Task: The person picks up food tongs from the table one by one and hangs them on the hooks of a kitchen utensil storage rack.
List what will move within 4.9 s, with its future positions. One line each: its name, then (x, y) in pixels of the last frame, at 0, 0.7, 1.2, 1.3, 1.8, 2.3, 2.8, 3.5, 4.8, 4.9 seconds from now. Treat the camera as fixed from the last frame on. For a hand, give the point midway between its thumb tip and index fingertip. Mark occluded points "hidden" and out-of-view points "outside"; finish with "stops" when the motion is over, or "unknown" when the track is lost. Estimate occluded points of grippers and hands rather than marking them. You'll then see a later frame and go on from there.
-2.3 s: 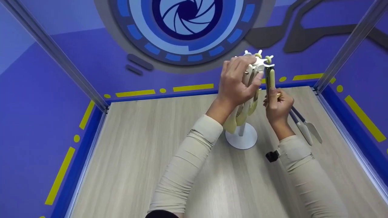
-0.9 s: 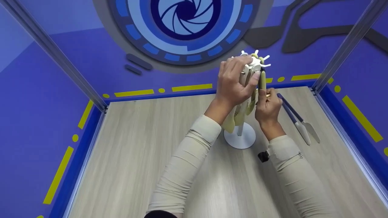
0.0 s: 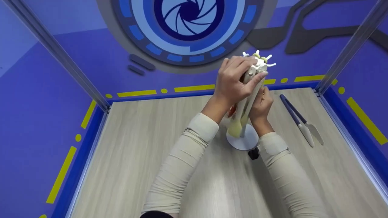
right hand: (259, 92) (257, 88) (259, 92) (260, 94) (264, 99) (264, 106) (283, 108) (302, 123) stops

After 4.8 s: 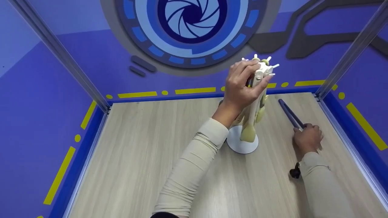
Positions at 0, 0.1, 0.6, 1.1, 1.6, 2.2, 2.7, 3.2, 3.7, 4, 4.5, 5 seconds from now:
blue tongs with grey tips: (298, 124) (299, 124) (298, 123) (298, 123) (297, 120) (293, 104) (285, 92) (283, 84) (282, 84) (282, 84) (274, 87) (274, 91)
right hand: (301, 128) (302, 128) (302, 129) (302, 129) (301, 125) (294, 112) (284, 102) (282, 98) (281, 97) (281, 96) (275, 98) (274, 102)

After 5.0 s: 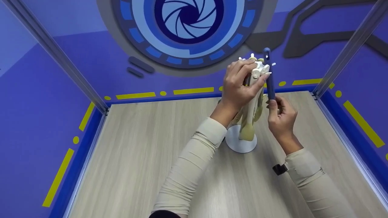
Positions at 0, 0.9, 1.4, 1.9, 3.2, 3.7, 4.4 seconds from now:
blue tongs with grey tips: (271, 91) (264, 94) stops
right hand: (271, 101) (262, 109) (260, 109) (258, 108) (257, 107) (257, 108) (256, 111)

